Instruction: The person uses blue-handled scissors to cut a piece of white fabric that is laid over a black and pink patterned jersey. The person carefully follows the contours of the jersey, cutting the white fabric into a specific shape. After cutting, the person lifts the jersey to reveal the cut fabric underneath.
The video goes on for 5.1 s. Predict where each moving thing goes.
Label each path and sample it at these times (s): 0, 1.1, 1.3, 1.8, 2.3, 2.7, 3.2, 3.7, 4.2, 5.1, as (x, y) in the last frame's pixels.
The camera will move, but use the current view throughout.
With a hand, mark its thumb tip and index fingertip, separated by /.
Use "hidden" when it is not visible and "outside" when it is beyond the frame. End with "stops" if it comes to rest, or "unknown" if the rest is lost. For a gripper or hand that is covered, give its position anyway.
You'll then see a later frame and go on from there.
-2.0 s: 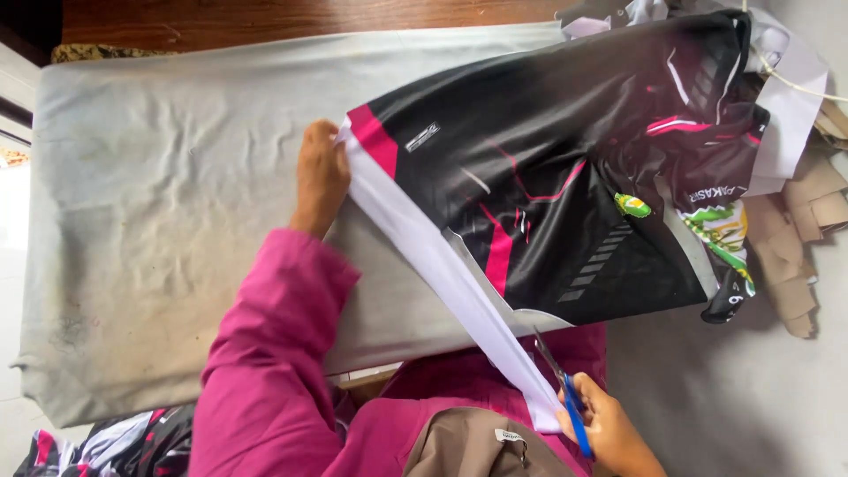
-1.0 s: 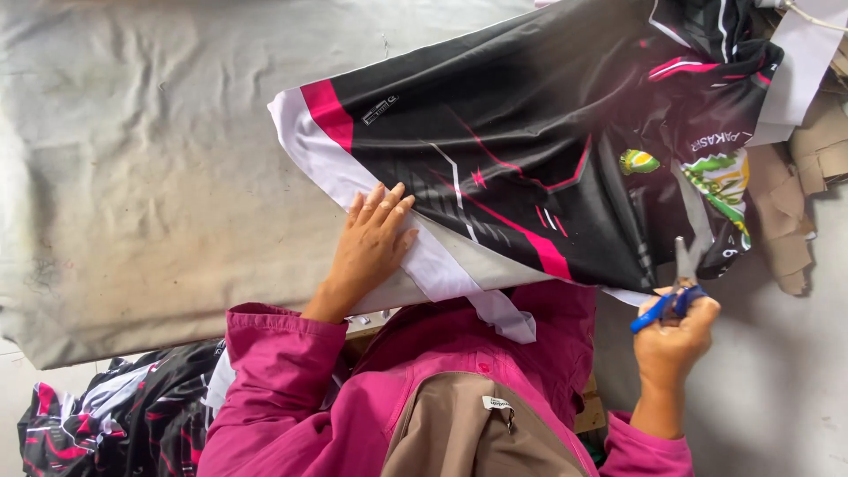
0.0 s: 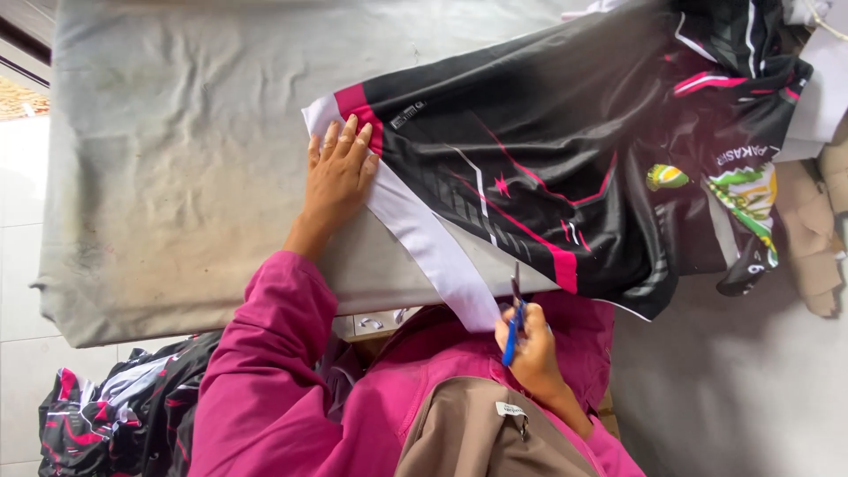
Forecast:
blue-handled scissors: (515, 315) (645, 168) (640, 169) (667, 185) (660, 187) (552, 92) (514, 90) (507, 92) (534, 94) (505, 270)
black and pink patterned jersey: (583, 159) (559, 136) (568, 132) (584, 131) (573, 115) (578, 121) (590, 123) (593, 119) (581, 105) (554, 131)
white fabric strip: (417, 232) (393, 160) (393, 160) (393, 160) (393, 160) (393, 160) (393, 160) (393, 160) (393, 160) (391, 169)
left hand: (373, 157)/(369, 127) (440, 69)/(427, 63) (434, 55)/(428, 56) (441, 50)/(427, 45) (415, 7)/outside (481, 186)/(484, 155) (476, 208)/(483, 174) (475, 208)/(483, 173) (456, 177)/(461, 141) (447, 288)/(450, 259)
right hand: (498, 324)/(509, 320) (635, 198)/(656, 193) (640, 190)/(656, 192) (666, 208)/(676, 206) (651, 206)/(667, 207) (562, 116)/(577, 109) (533, 126)/(542, 105) (529, 129)/(535, 104) (531, 117)/(553, 111) (505, 294)/(518, 308)

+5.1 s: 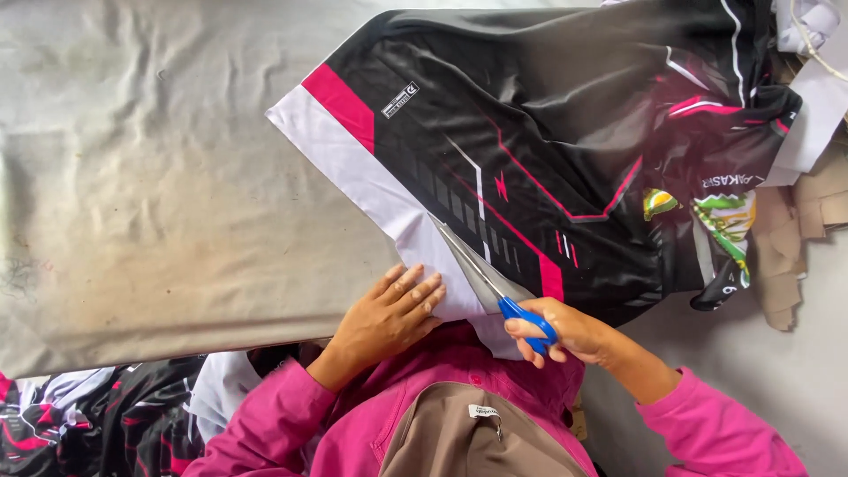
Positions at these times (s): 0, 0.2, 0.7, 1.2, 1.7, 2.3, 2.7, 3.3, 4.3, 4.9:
blue-handled scissors: (501, 297) (484, 280) (481, 277) (538, 282) (537, 292) (485, 280) (481, 276) (473, 268) (465, 261) (447, 245)
white fabric strip: (400, 219) (387, 214) (367, 209) (370, 216) (386, 231) (362, 231) (354, 228) (340, 225) (316, 207) (302, 202)
left hand: (442, 317)/(447, 288) (439, 320)/(446, 294) (434, 318)/(442, 296) (436, 320)/(444, 297) (444, 319)/(446, 309) (444, 318)/(444, 314) (440, 317)/(442, 315) (439, 317)/(441, 315) (433, 313)/(434, 316) (428, 313)/(431, 317)
right hand: (502, 324)/(512, 336) (483, 304)/(496, 317) (482, 302)/(491, 315) (542, 300)/(557, 290) (525, 331)/(544, 314) (488, 307)/(500, 319) (483, 307)/(499, 315) (476, 293)/(490, 304) (464, 286)/(480, 296) (449, 271)/(464, 281)

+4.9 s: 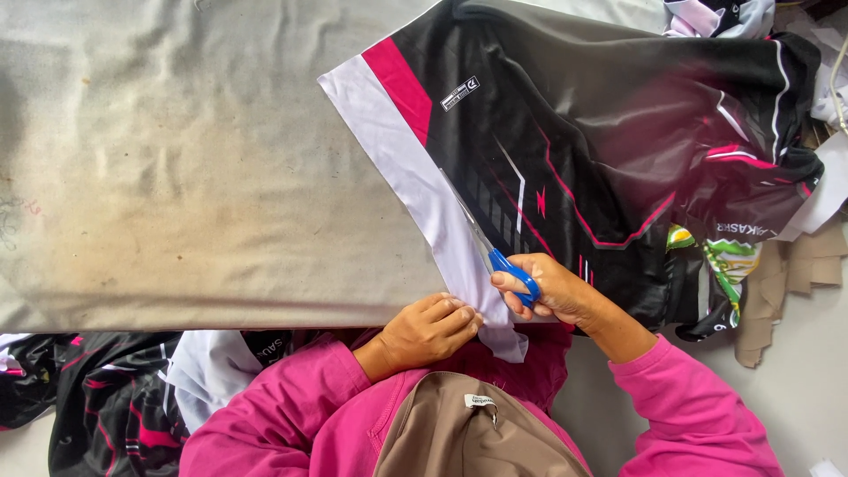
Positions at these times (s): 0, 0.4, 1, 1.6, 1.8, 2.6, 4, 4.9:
blue-handled scissors: (490, 250) (483, 240) (477, 228) (463, 207) (462, 206) (446, 180) (424, 149) (425, 155)
right hand: (490, 277)/(501, 289) (486, 265)/(496, 278) (476, 252)/(487, 266) (465, 229)/(474, 244) (463, 231)/(475, 245) (445, 199)/(458, 219) (421, 170)/(439, 191) (419, 180)/(444, 195)

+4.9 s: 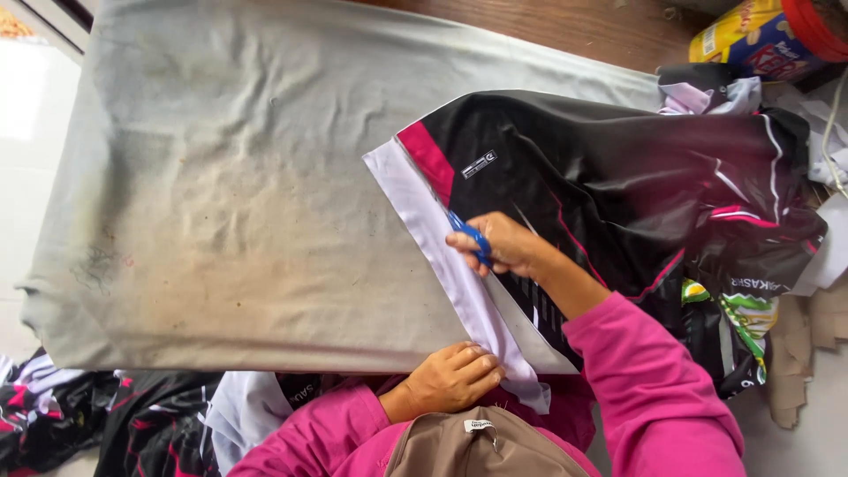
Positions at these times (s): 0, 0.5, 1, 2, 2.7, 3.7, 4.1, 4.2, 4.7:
blue-handled scissors: (452, 217) (638, 343) (760, 468) outside outside (749, 338) (755, 343) stops
black and pink patterned jersey: (616, 212) (616, 212) (616, 212) (616, 212) (503, 154) (496, 206) (446, 150) (439, 142) (425, 129)
white fabric strip: (449, 265) (446, 336) (400, 412) hidden hidden hidden hidden hidden hidden
left hand: (497, 372)/(495, 372) (425, 400)/(410, 401) (364, 419)/(366, 412) (588, 349)/(584, 330) (267, 117)/(271, 103) (488, 342)/(483, 333) unknown
right hand: (447, 238)/(468, 251) (624, 378)/(618, 376) outside/(709, 475) outside outside (738, 364)/(745, 365) (653, 338)/(669, 330) (641, 326)/(655, 316) (582, 220)/(589, 221)

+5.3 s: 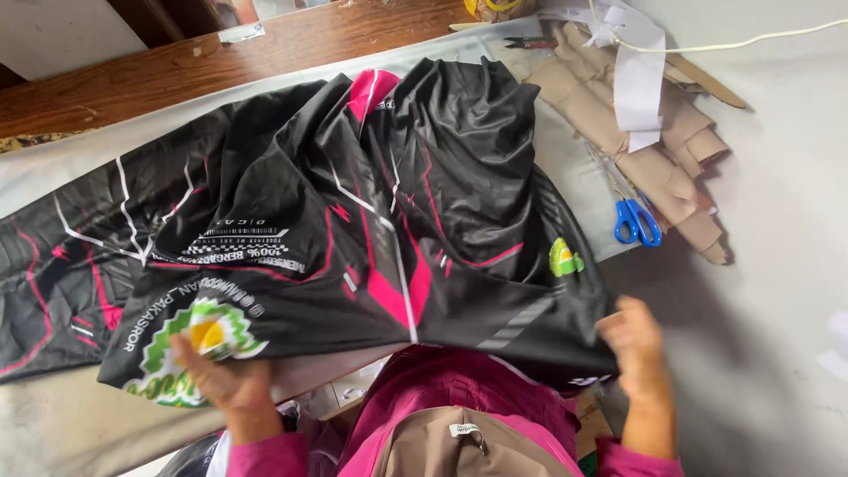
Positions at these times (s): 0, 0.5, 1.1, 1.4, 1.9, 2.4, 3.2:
black and pink patterned jersey: (344, 232) (340, 178) (207, 0) (237, 97) (280, 121) (259, 150) (285, 196)
left hand: (177, 336)/(200, 303) (73, 170)/(116, 158) outside (132, 249)/(135, 262) (250, 316)/(214, 325) (270, 301)/(267, 304) (343, 391)/(338, 370)
right hand: (612, 328)/(619, 301) (574, 132)/(553, 100) outside (517, 84)/(520, 86) (511, 188)/(533, 158) (520, 204)/(516, 203) (597, 262)/(588, 257)

